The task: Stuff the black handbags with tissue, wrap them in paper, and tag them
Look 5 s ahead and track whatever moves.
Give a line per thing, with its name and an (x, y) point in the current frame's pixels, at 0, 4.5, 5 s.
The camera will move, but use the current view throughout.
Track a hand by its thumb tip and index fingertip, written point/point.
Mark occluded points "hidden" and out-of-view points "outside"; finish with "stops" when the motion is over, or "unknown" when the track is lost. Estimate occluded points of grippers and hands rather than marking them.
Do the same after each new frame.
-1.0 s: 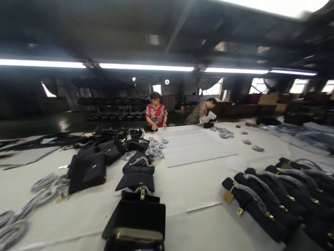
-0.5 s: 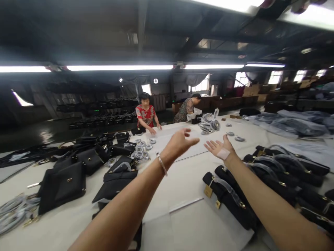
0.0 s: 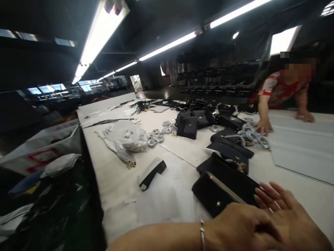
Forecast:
left hand: outside/(288, 244) outside unknown

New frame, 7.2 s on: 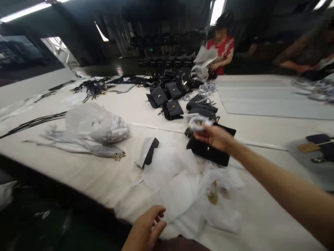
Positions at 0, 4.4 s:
black handbag with gold clasp: (210, 148) (310, 91)
left hand: (163, 224)/(165, 214) (201, 153)/(206, 150)

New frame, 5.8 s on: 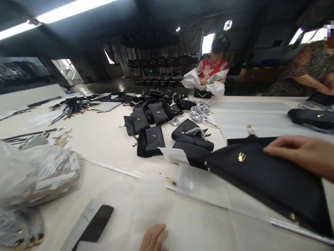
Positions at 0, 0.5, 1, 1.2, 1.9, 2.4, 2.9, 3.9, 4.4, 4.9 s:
black handbag with gold clasp: (193, 150) (193, 152) (184, 176) (188, 200) hidden hidden hidden hidden hidden hidden

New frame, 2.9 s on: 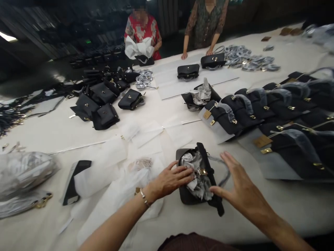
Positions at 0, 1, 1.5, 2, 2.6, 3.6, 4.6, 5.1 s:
black handbag with gold clasp: (198, 177) (195, 181) (195, 184) (197, 185) (191, 187) (193, 182) (197, 185) (194, 186)
left hand: (184, 185)/(194, 178) (194, 165)/(192, 161) (200, 192)/(198, 176) (196, 188)/(196, 179) (195, 185)/(193, 182) (189, 184)/(192, 182) (195, 188)/(194, 183) (108, 214)/(103, 208)
right hand: (211, 183)/(220, 155) (193, 159)/(192, 153) (193, 163)/(192, 162) (195, 167)/(193, 164) (197, 178)/(197, 169) (195, 179)/(198, 183) (190, 166)/(191, 156) unknown

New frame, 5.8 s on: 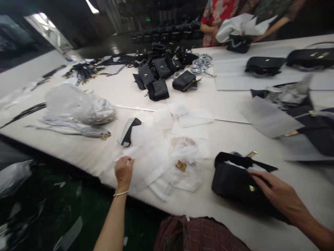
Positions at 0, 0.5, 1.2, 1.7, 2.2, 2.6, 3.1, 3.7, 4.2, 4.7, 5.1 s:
black handbag with gold clasp: (245, 185) (275, 180) (248, 176) (248, 176) (249, 180) (247, 181) (246, 180) (244, 180) (246, 182) (251, 184) (252, 185)
white wrapping paper sheet: (146, 167) (230, 205) (268, 202) (270, 198) (255, 190) (253, 190) (253, 190) (259, 193) (257, 194) (259, 195) (258, 196)
left hand: (131, 160)/(131, 161) (236, 187)/(251, 194) (252, 184)/(244, 174) (253, 181)/(252, 173) (257, 191)/(257, 189) (249, 189)/(251, 184) (250, 190)/(249, 187) (258, 210)/(255, 191) (259, 210)/(256, 188) (259, 212)/(256, 190) (258, 212)/(250, 189)
right hand: (254, 178)/(250, 173) (294, 246)/(321, 197) (263, 185)/(266, 185) (257, 185)/(261, 180) (257, 186)/(253, 187) (255, 185)/(252, 187) (255, 185)/(255, 189) (259, 166)/(259, 170) (253, 168)/(248, 167) (263, 187)/(254, 182) (265, 194)/(253, 185)

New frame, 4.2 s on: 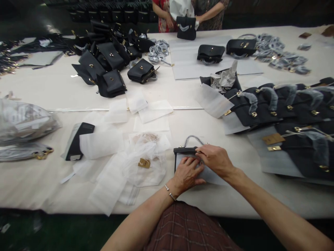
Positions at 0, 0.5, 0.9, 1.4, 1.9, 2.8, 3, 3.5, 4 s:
right hand: (199, 151)/(197, 151) (207, 165)/(202, 162) (209, 170)/(201, 165) (205, 168)/(203, 168) (205, 167)/(205, 167) (204, 163)/(201, 164) (206, 165)/(202, 168) (204, 163)/(205, 167) (204, 163)/(206, 166)

